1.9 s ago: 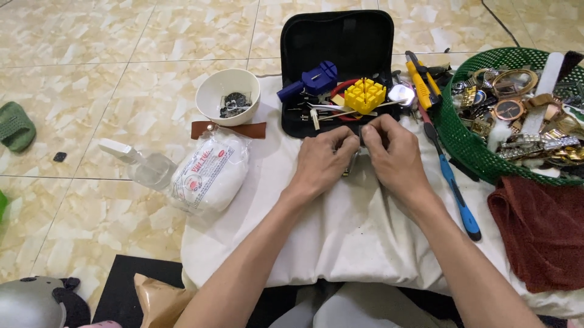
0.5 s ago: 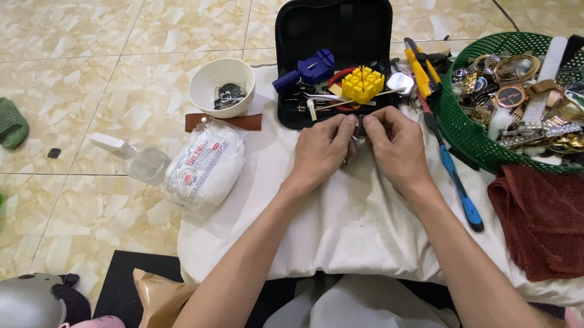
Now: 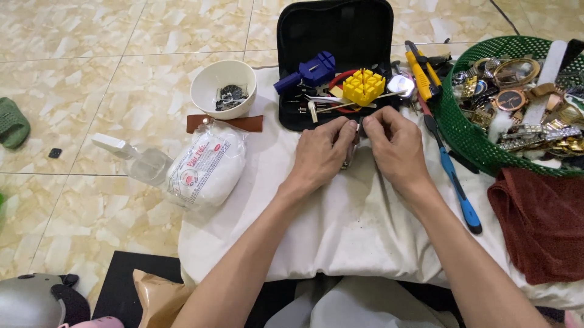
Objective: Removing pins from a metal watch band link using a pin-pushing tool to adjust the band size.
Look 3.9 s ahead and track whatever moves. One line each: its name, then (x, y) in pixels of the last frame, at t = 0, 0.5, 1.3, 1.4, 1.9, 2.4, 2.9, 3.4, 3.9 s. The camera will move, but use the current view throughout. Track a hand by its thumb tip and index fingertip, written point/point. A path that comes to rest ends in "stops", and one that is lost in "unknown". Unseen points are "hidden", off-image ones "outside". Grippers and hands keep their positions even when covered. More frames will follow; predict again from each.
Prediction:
small dark flat piece, like sandpaper: (361, 127) (361, 126) (358, 131) (357, 130) (359, 127) (358, 129) (382, 117) (387, 122) (382, 131)
small silver watch band link: (356, 137) (357, 137) (355, 142) (355, 142) (355, 141) (354, 141) (345, 119) (334, 130) (323, 142)
left hand: (353, 122)/(351, 151) (357, 125)/(348, 150) (352, 120)/(347, 145) (352, 120)/(348, 145) (352, 121)/(344, 146) (353, 119)/(346, 145) (339, 116)/(343, 137) (326, 134)/(324, 147) (320, 146)/(341, 135)
right hand: (369, 120)/(364, 131) (369, 119)/(366, 129) (365, 123)/(361, 134) (366, 122)/(361, 133) (366, 121)/(362, 129) (365, 122)/(360, 130) (391, 112)/(386, 119) (395, 121)/(392, 123) (388, 129)/(387, 128)

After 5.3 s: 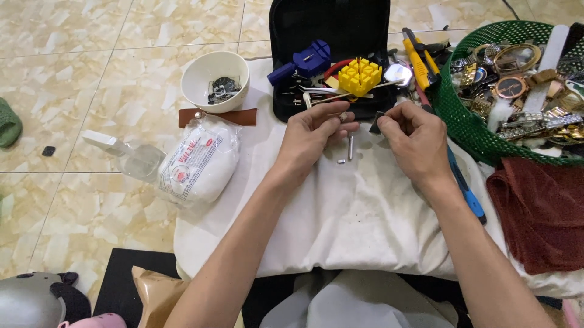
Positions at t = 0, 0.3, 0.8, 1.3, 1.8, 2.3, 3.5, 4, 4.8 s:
small dark flat piece, like sandpaper: (376, 123) (376, 123) (378, 123) (374, 124) (370, 129) (368, 127) (361, 129) stops
small silver watch band link: (343, 117) (341, 119) (343, 119) (350, 119) (349, 119) (357, 125) stops
left hand: (336, 120)/(347, 103) (334, 123)/(347, 107) (337, 127)/(344, 108) (348, 127)/(344, 112) (350, 124)/(346, 108) (349, 125)/(356, 118) (352, 127)/(355, 118) (352, 134)/(357, 126) (348, 130)/(354, 124)
right hand: (387, 121)/(384, 121) (386, 122)/(383, 123) (387, 121)/(384, 125) (380, 123)/(378, 123) (377, 130)/(375, 126) (372, 120)/(369, 114) (364, 123)/(361, 119) (362, 123)/(359, 122) (363, 124)/(358, 124)

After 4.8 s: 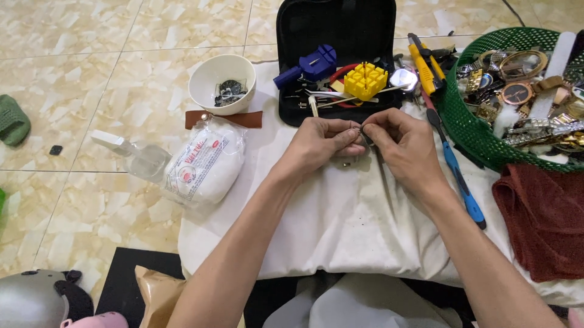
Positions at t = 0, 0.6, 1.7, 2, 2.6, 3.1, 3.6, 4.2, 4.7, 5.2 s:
small silver watch band link: (360, 131) (359, 129) (357, 130) (356, 129) (355, 129) (357, 129) (356, 132) (355, 132) (357, 132) (352, 123)

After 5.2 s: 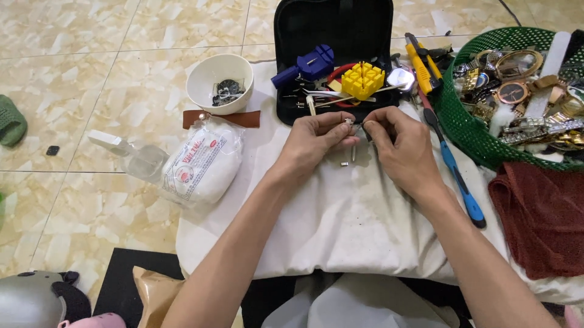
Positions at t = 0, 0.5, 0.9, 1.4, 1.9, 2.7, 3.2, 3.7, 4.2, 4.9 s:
left hand: (347, 127)/(351, 117) (344, 121)/(347, 116) (350, 123)/(351, 119) (356, 133)/(358, 127) (352, 128)/(354, 132) (351, 130)/(352, 135) stops
right hand: (371, 123)/(365, 124) (370, 119)/(366, 119) (368, 117)/(365, 115) (370, 116)/(366, 114) (365, 120)/(365, 124) (366, 120)/(364, 131) stops

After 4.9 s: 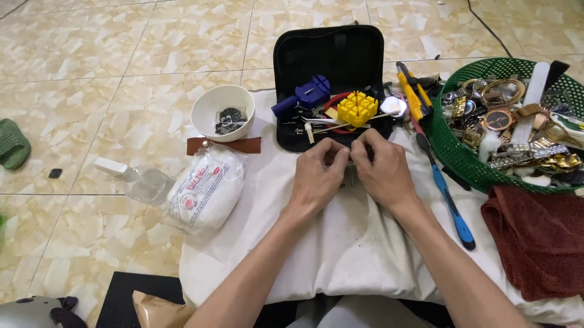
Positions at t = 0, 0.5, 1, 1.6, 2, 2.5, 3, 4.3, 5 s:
right hand: (360, 140)/(358, 153) (359, 139)/(357, 151) (358, 137)/(359, 150) (358, 138)/(356, 151) (356, 148)/(356, 157) (359, 144)/(355, 154) (364, 135)/(360, 141) (358, 140)/(355, 149) (360, 136)/(354, 145)

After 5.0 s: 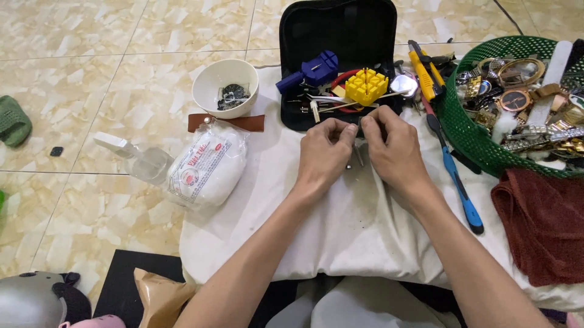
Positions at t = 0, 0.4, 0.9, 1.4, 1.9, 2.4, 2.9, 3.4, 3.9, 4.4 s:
left hand: (348, 129)/(355, 133) (349, 130)/(356, 135) (347, 127)/(353, 132) (360, 133)/(361, 129) (358, 130)/(358, 126) (361, 132)/(359, 128) (355, 128)/(351, 120) (358, 128)/(356, 119) (359, 128)/(358, 121) (354, 133)/(358, 132)

